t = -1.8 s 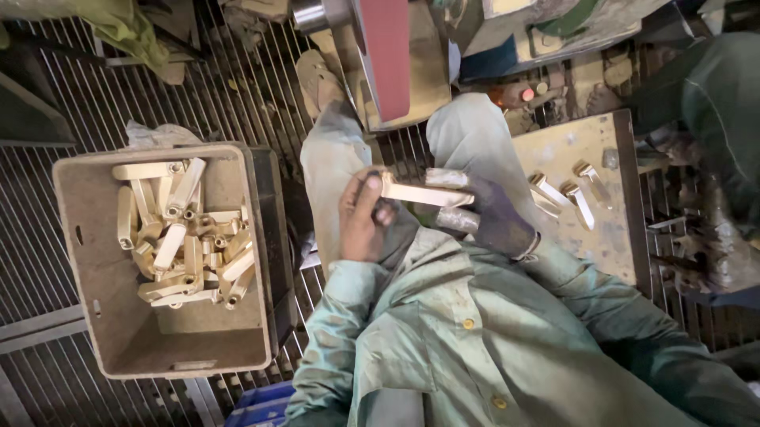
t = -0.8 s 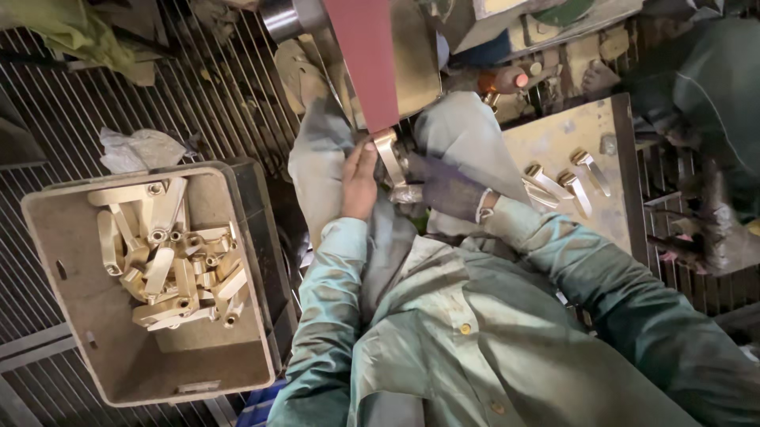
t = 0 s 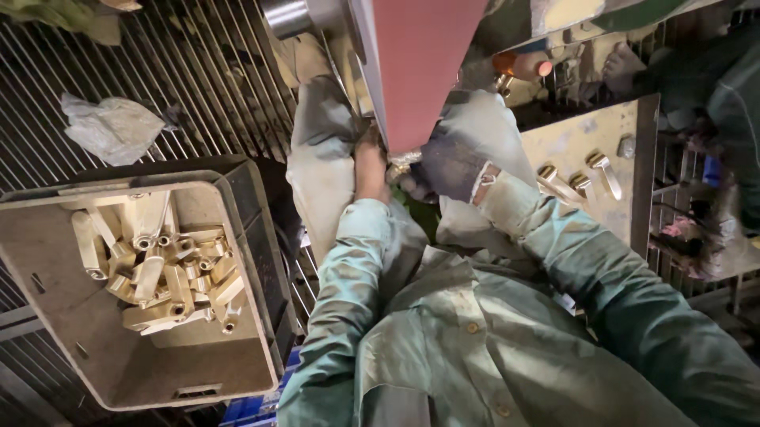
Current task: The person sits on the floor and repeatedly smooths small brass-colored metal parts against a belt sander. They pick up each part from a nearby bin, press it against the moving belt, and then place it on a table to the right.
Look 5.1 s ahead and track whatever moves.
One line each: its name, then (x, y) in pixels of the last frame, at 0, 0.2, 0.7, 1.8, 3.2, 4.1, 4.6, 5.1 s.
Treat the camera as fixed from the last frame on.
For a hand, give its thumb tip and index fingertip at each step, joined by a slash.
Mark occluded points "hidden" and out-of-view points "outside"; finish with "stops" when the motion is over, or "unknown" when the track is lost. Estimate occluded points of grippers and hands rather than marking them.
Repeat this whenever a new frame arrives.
brass lever handle: (398, 164) (402, 165) (414, 202) (405, 166) (403, 160) (428, 208) (431, 187) (432, 154)
small dark cloth pad: hidden hidden (386, 198) hidden hidden (396, 181) (400, 171) (404, 160)
left hand: (374, 126)/(391, 121) (381, 135)/(397, 133) (392, 188)/(395, 165) (389, 159)/(388, 139) (384, 141)/(387, 130) (397, 166)/(405, 155) (385, 155)/(402, 153) (392, 142)/(405, 137)
right hand: (405, 177)/(404, 183) (416, 202)/(402, 196) (417, 241)/(408, 215) (410, 198)/(404, 168) (411, 202)/(401, 179) (451, 260)/(431, 219) (460, 210)/(446, 184) (448, 174)/(443, 143)

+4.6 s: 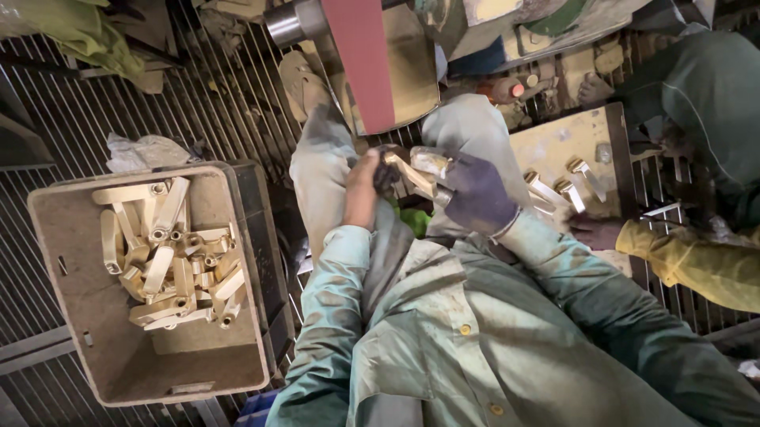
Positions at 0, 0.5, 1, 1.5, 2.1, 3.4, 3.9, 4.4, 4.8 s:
brass lever handle: (412, 176) (412, 153) (406, 127) (409, 133) (413, 139) hidden hidden hidden (564, 162)
brass lever handle: hidden hidden hidden hidden hidden hidden hidden (200, 247) (313, 235)
small dark cloth pad: (387, 170) (391, 161) (394, 162) (397, 162) (386, 187) (346, 206) (261, 238) (192, 264) (274, 243)
left hand: (373, 154)/(388, 154) (379, 144)/(392, 142) (378, 140)/(391, 135) (381, 144)/(396, 141) (371, 171)/(390, 174) (351, 208)/(343, 187) (243, 252)/(215, 241) (211, 242)/(191, 242) (302, 224)/(280, 211)
right hand: (436, 189)/(419, 161) (422, 156)/(414, 126) (399, 123)/(403, 103) (399, 92)/(394, 88) (426, 154)/(421, 139) (556, 166)/(564, 151) unknown

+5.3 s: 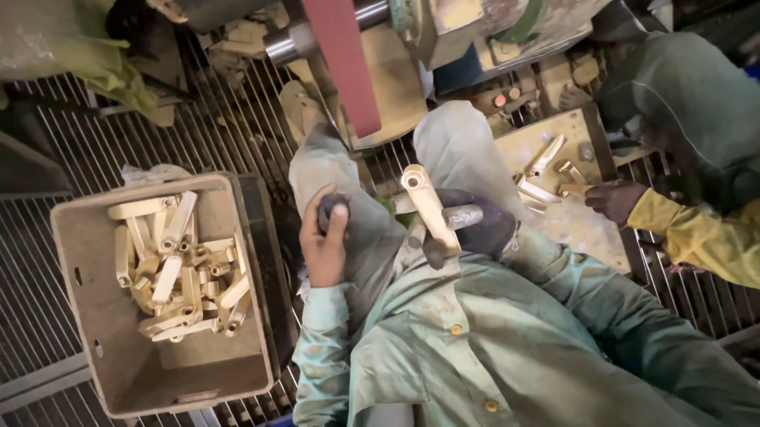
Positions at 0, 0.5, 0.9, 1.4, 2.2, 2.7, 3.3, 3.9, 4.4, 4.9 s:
brass lever handle: (430, 210) (435, 210) (438, 210) (444, 204) (428, 209) (432, 196) (430, 201) (406, 201) (399, 198) (409, 199)
small dark cloth pad: (332, 212) (349, 222) (347, 220) (346, 215) (346, 217) (347, 219) (350, 221) (382, 200) (372, 199) (384, 201)
left hand: (342, 207)/(334, 187) (365, 223)/(354, 202) (364, 222)/(355, 200) (362, 217)/(353, 198) (364, 218)/(355, 200) (364, 218)/(356, 200) (369, 219)/(360, 200) (402, 201)/(397, 179) (396, 197)/(389, 172) (407, 201)/(393, 177)
right hand: (434, 225)/(399, 211) (439, 222)/(405, 213) (443, 212)/(412, 206) (448, 206)/(417, 204) (433, 210)/(416, 211) (431, 199)/(416, 193) (434, 199)/(418, 200) (409, 226)/(402, 202) (405, 231)/(394, 194) (411, 230)/(405, 196)

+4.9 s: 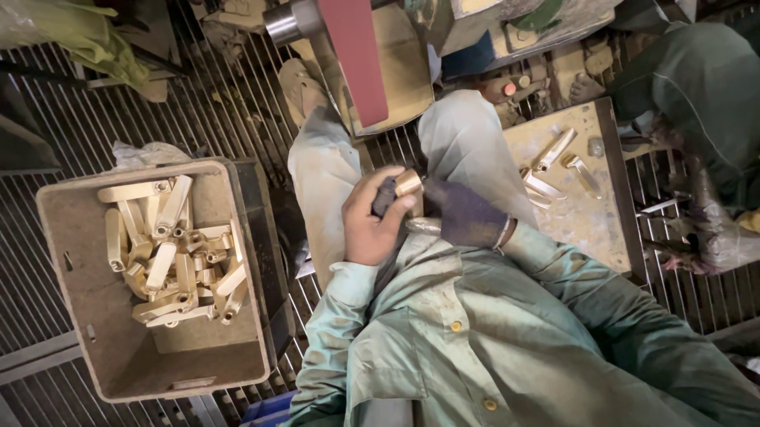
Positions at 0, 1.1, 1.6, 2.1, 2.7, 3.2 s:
brass lever handle: (411, 195) (426, 172) (408, 196) (398, 187) (393, 158) (388, 148)
small dark cloth pad: (386, 197) (382, 192) (362, 196) (374, 180) hidden hidden
left hand: (410, 198)/(396, 172) (389, 194)/(391, 172) (366, 177)/(381, 185) (365, 146)/(390, 157) (370, 149)/(377, 141) (371, 141)/(378, 131)
right hand: (412, 226)/(407, 190) (428, 185)/(424, 157) (439, 221)/(436, 177) (413, 233)/(419, 191) (385, 182)/(403, 157) (375, 162)/(391, 139)

